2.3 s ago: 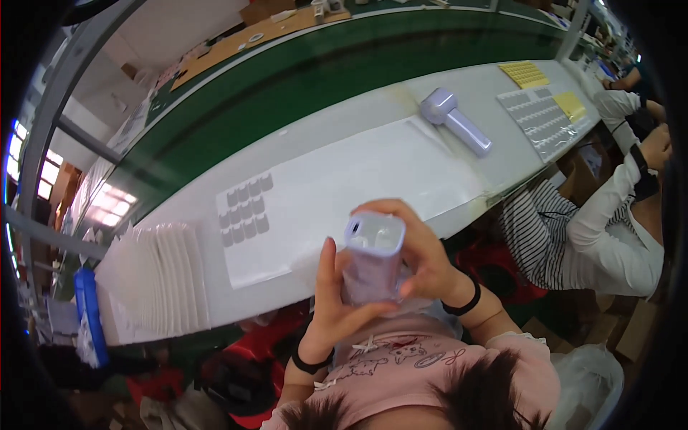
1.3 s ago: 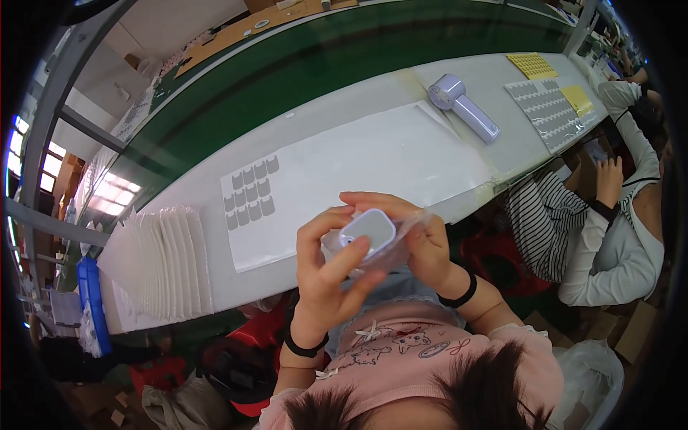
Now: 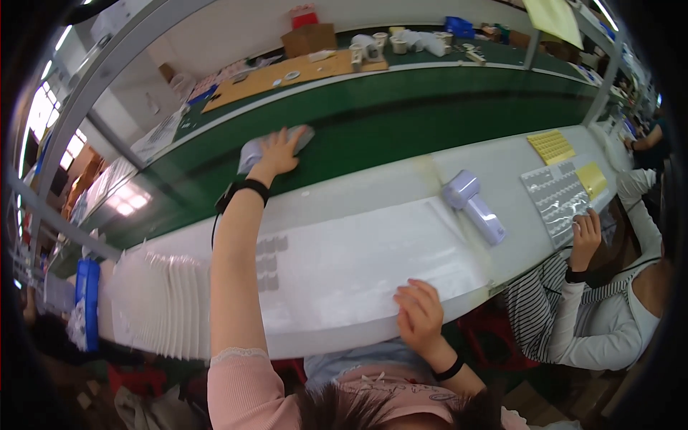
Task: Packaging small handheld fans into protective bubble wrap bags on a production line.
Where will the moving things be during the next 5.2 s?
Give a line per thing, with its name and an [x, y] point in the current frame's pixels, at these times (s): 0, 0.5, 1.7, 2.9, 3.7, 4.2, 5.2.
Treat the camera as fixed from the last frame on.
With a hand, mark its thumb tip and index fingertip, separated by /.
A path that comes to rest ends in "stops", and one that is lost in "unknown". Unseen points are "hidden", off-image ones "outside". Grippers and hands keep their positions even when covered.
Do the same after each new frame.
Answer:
lavender handheld fan: [267, 149] [233, 175] stops
clear bubble wrap bag: [276, 147] [238, 172] stops
clear bubble wrap bag: hidden hidden hidden [310, 289] [334, 282] [333, 288] [328, 287]
left hand: [290, 158]/[304, 126] [119, 286]/[105, 268] [201, 295]/[194, 286] [274, 231]/[282, 233] [306, 272]/[307, 252] [308, 275]/[309, 264] [306, 274]/[306, 271]
right hand: [403, 310]/[397, 301] [417, 301]/[410, 292] [397, 303]/[395, 296] [328, 264]/[320, 231] [327, 271]/[321, 235] unknown

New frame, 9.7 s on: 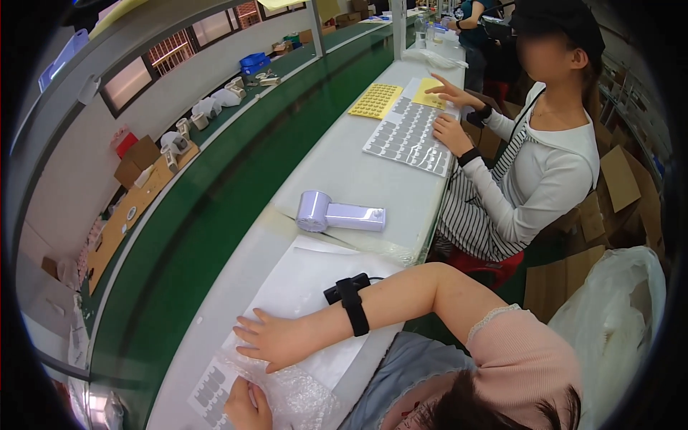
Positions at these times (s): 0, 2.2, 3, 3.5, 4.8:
lavender handheld fan: [339, 215] [339, 215] [339, 215] [340, 212] [336, 255]
clear bubble wrap bag: [287, 389] [283, 384] [262, 392] [249, 368] [261, 401]
left hand: [256, 388]/[253, 385] [258, 388]/[255, 385] [247, 387]/[234, 370] [279, 402]/[238, 387] [321, 394]/[305, 394]

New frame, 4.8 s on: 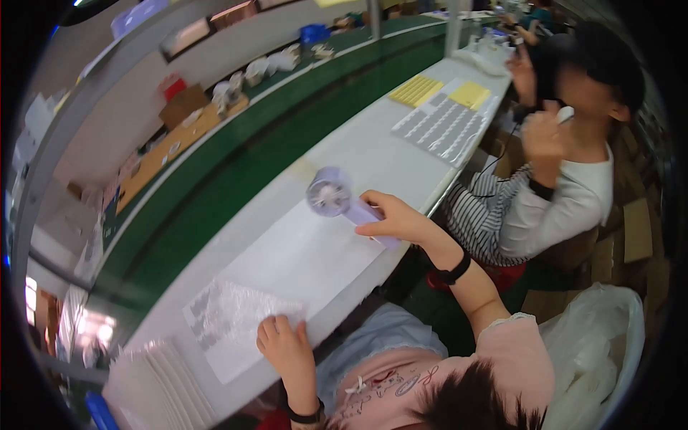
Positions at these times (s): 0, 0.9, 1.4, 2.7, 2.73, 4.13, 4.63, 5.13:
lavender handheld fan: [349, 205] [314, 265] [341, 281] [258, 324] [260, 322] [326, 286] [325, 308] [342, 329]
clear bubble wrap bag: [247, 314] [259, 312] [258, 313] [281, 308] [285, 304] [327, 340] [330, 341] [342, 363]
left hand: [300, 324]/[286, 319] [299, 309]/[291, 304] [292, 304]/[291, 308] [302, 316]/[264, 293] [302, 317]/[263, 294] [306, 338]/[292, 320] [338, 359]/[326, 348] [349, 364]/[330, 357]
right hand: [360, 231]/[359, 209] [310, 289]/[308, 263] [368, 300]/[351, 271] [309, 300]/[310, 299] [306, 307]/[309, 306] [326, 314]/[319, 245] [335, 341]/[314, 254] [360, 343]/[326, 285]

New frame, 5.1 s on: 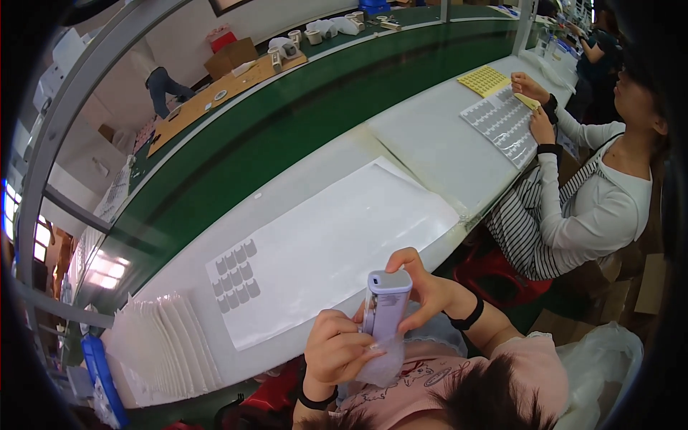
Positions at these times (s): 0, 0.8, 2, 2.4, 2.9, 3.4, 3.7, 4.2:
lavender handheld fan: [384, 318] [380, 338] [350, 332] [375, 320] [368, 262] [275, 165] [206, 157] [206, 170]
clear bubble wrap bag: [378, 355] [397, 357] [381, 338] [365, 315] [374, 232] [287, 149] [215, 145] [214, 161]
left hand: [384, 355]/[367, 347] [354, 346]/[339, 345] [366, 352]/[345, 356] [384, 345]/[354, 350] [368, 288]/[330, 217] [255, 191]/[258, 151] [212, 158]/[211, 133] [227, 163]/[214, 142]
right hand: [400, 335]/[377, 269] [383, 336]/[354, 280] [375, 319]/[358, 298] [372, 272]/[372, 279] [372, 153]/[354, 186] [406, 238]/[403, 217] [404, 253]/[397, 243] [401, 253]/[397, 243]

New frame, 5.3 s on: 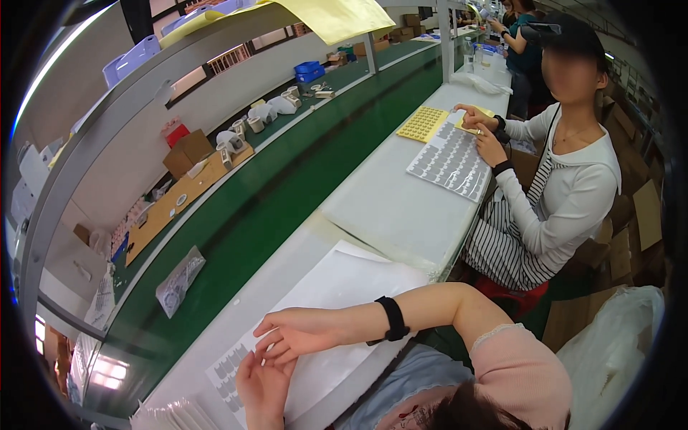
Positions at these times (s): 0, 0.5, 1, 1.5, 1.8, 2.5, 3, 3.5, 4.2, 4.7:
clear bubble wrap bag: hidden hidden hidden hidden hidden hidden hidden outside outside [202, 399]
left hand: [247, 355]/[262, 341] [264, 364]/[244, 335] [281, 367]/[274, 344] [283, 366]/[276, 343] [294, 362]/[285, 342] [281, 368]/[275, 348] [283, 370]/[271, 348] [265, 398]/[251, 384] [208, 424]/[206, 422] [201, 414]/[197, 414]
right hand: [259, 327]/[255, 338] [294, 339]/[283, 328] [298, 352]/[294, 341] [303, 351]/[289, 337] [313, 344]/[300, 334] [299, 349]/[289, 340] [298, 354]/[286, 342] [313, 342]/[292, 334] [309, 342]/[291, 332] [305, 344]/[294, 335]

